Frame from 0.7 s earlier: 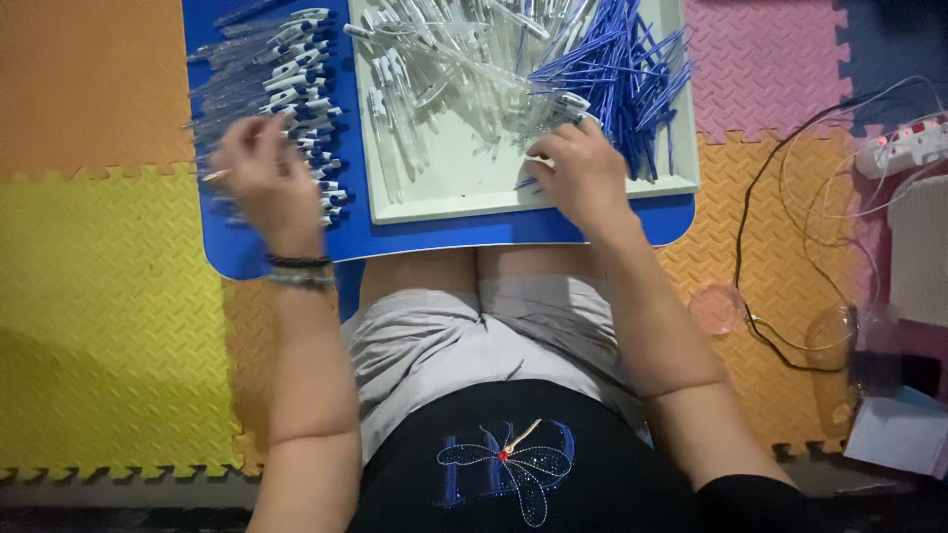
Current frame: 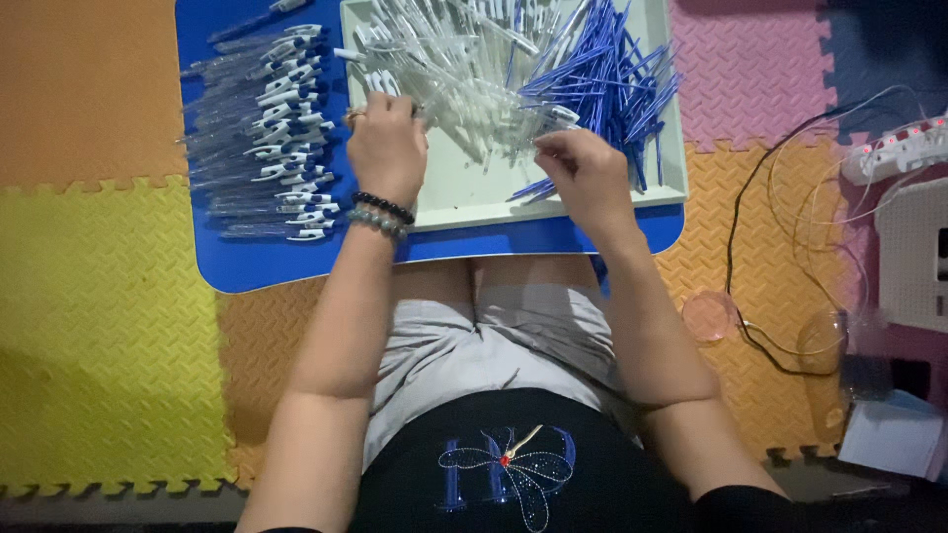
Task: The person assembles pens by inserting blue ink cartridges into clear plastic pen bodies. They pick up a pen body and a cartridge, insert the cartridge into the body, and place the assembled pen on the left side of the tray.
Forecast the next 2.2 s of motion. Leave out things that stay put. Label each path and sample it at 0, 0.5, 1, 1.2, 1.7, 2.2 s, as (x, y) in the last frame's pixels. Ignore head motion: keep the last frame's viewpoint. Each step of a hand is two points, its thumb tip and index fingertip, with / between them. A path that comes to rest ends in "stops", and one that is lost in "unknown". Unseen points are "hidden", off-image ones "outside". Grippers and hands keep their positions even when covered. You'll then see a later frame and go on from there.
clear pen body with white clip: (381, 107) (436, 127) (484, 172) (485, 171) (481, 156) (465, 141)
left hand: (420, 124)/(408, 113) (450, 123)/(448, 110) (506, 177)/(498, 155) (505, 176)/(499, 155) (483, 175)/(484, 134) (467, 159)/(468, 133)
right hand: (541, 158)/(538, 144) (540, 141)/(547, 134) (517, 151)/(529, 142) (519, 150)/(528, 141) (576, 128)/(574, 123) (570, 175)/(571, 166)

